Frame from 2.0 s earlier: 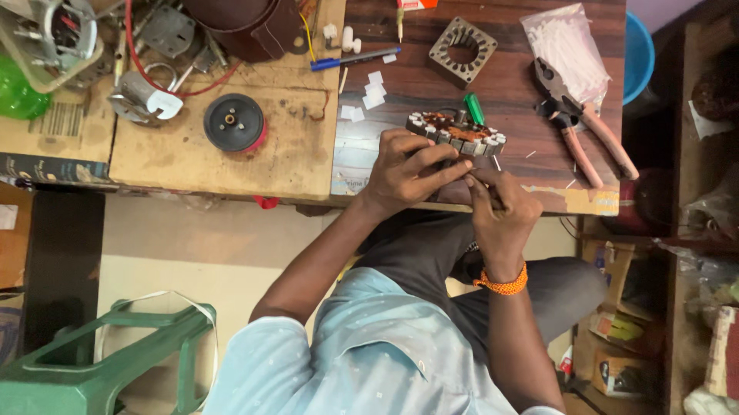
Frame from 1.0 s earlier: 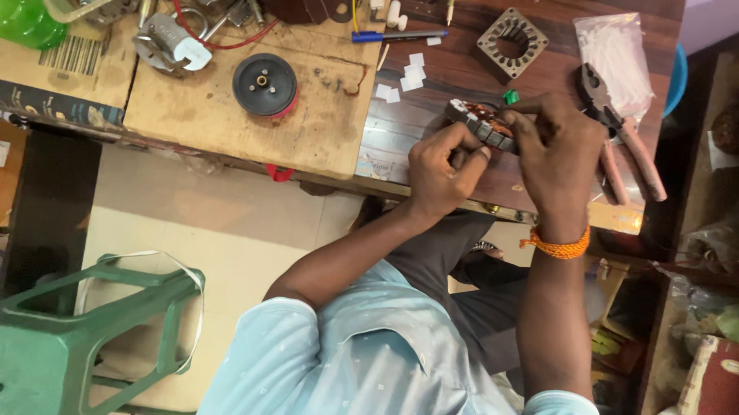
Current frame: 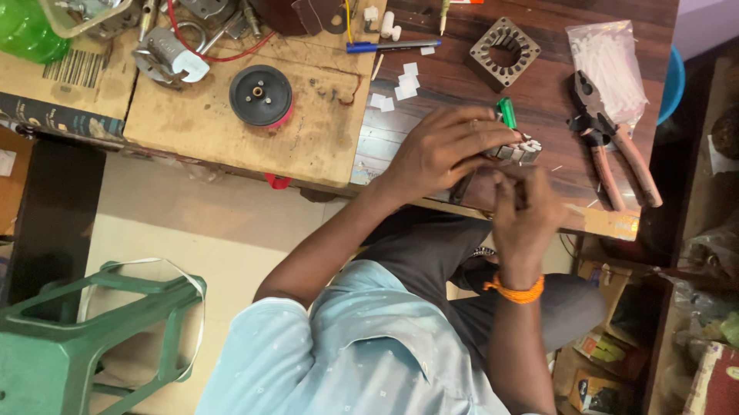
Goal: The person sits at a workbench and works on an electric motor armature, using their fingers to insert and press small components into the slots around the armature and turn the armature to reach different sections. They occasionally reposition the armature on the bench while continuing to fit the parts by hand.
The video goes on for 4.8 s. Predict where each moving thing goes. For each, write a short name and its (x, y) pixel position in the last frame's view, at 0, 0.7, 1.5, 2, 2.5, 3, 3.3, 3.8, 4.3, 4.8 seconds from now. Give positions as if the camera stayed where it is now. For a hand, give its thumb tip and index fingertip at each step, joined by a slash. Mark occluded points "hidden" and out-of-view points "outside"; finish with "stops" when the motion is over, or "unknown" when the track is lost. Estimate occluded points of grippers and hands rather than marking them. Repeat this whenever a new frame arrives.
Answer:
left hand: (488, 166)/(512, 140) (474, 159)/(465, 162) (497, 166)/(509, 137) (492, 167)/(512, 139) (479, 180)/(493, 170) (481, 163)/(478, 165) (492, 175)/(490, 156) (493, 170)/(509, 140) (469, 180)/(484, 171) (478, 163)/(468, 164)
right hand: (500, 176)/(507, 175) (506, 143)/(513, 139) (537, 136)/(543, 133) (503, 182)/(506, 175) (493, 207)/(497, 202) (501, 137)/(507, 131) (526, 127)/(529, 123) (502, 187)/(512, 182) (475, 207)/(479, 199) (511, 128)/(514, 123)

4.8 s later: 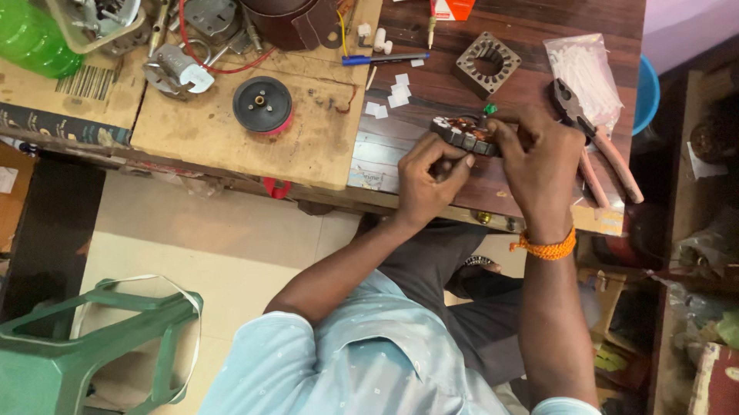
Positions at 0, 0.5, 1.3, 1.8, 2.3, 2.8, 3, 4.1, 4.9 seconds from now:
left hand: (469, 158)/(459, 159) (472, 158)/(463, 157) (471, 158)/(462, 162) (495, 166)/(508, 137) (495, 169)/(505, 136) (473, 177)/(488, 168) (476, 169)/(471, 164) (491, 166)/(498, 132) (471, 181)/(493, 170)
right hand: (498, 123)/(501, 118) (513, 128)/(523, 141) (516, 117)/(539, 141) (534, 136)/(538, 139) (499, 187)/(505, 183) (480, 201)/(487, 198) (499, 205)/(504, 199) (526, 152)/(536, 162) (485, 186)/(485, 186)

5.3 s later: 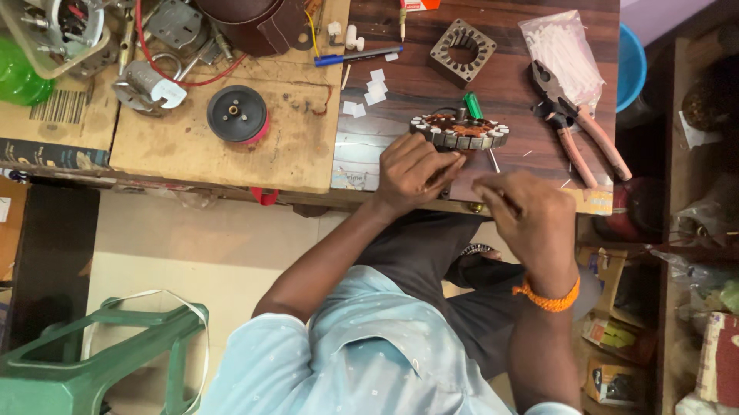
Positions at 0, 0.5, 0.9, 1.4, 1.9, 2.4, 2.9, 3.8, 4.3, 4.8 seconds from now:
left hand: (464, 160)/(453, 158) (455, 153)/(444, 155) (471, 156)/(482, 124) (458, 156)/(482, 125) (444, 172)/(458, 163) (446, 156)/(441, 155) (464, 158)/(468, 136) (449, 166)/(459, 156) (450, 168)/(448, 157) (447, 152)/(444, 157)
right hand: (483, 187)/(483, 179) (481, 112)/(487, 109) (510, 123)/(513, 125) (482, 163)/(487, 162) (452, 187)/(458, 187) (464, 129)/(469, 124) (496, 118)/(500, 118) (456, 178)/(459, 174) (466, 173)/(472, 168) (471, 115)/(476, 110)

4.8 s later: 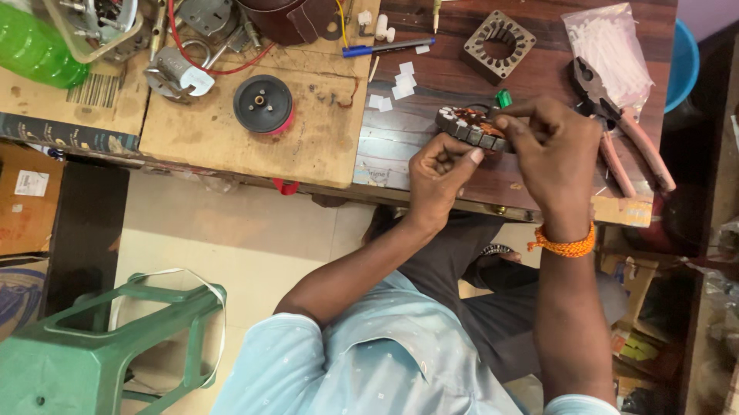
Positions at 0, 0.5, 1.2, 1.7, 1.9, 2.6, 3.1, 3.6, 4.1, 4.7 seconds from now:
left hand: (475, 154)/(471, 159) (493, 160)/(497, 130) (469, 157)/(503, 135) (462, 169)/(479, 162) (468, 174)/(485, 167) (472, 156)/(464, 158) (474, 152)/(464, 160) (494, 158)/(505, 130) (488, 162)/(504, 130) (465, 172)/(479, 165)
right hand: (504, 117)/(510, 112) (531, 126)/(545, 139) (483, 173)/(485, 169) (475, 197)/(481, 193) (471, 201)/(476, 195) (500, 149)/(511, 145) (511, 117)/(521, 119) (540, 124)/(551, 132) (494, 182)/(499, 176) (473, 198)/(478, 191)

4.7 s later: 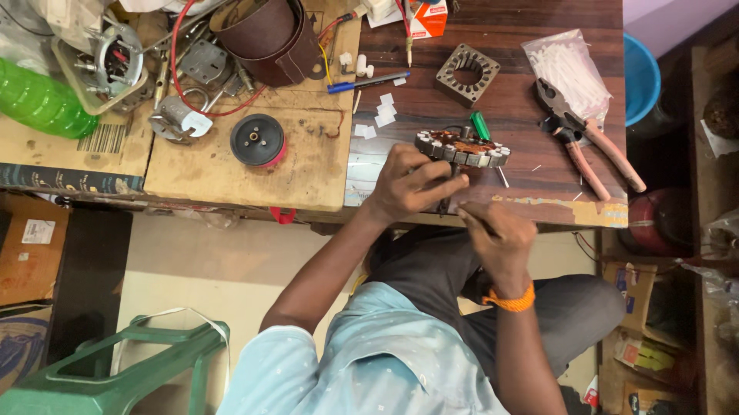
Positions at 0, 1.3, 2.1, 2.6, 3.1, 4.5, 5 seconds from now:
left hand: (452, 186)/(463, 179) (477, 173)/(478, 144) (454, 185)/(472, 176) (461, 172)/(453, 171) (457, 167)/(449, 172) (458, 189)/(470, 182) (461, 174)/(452, 176)
right hand: (462, 211)/(465, 203) (512, 156)/(526, 172) (463, 203)/(469, 202) (485, 183)/(489, 179) (483, 133)/(491, 133) (465, 212)/(470, 209) (485, 167)/(497, 165)

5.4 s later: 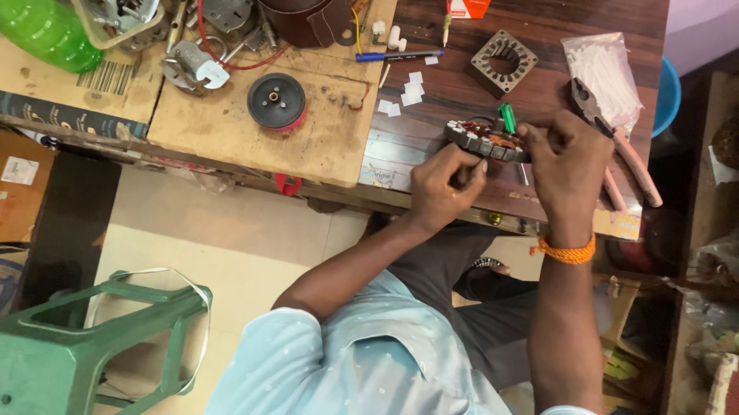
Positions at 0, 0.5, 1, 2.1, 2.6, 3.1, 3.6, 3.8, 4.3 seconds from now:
left hand: (488, 167)/(479, 164) (497, 169)/(517, 138) (481, 183)/(496, 174) (498, 169)/(499, 148) (497, 170)/(514, 140) (491, 180)/(497, 171) (485, 165)/(477, 168) (487, 163)/(480, 167) (495, 174)/(492, 151)
right hand: (525, 127)/(535, 134) (521, 171)/(533, 175) (491, 198)/(497, 197) (534, 132)/(539, 132) (514, 174)/(519, 169) (501, 201)/(508, 199) (507, 144)/(514, 142) (504, 129)/(511, 126) (528, 133)/(538, 139)

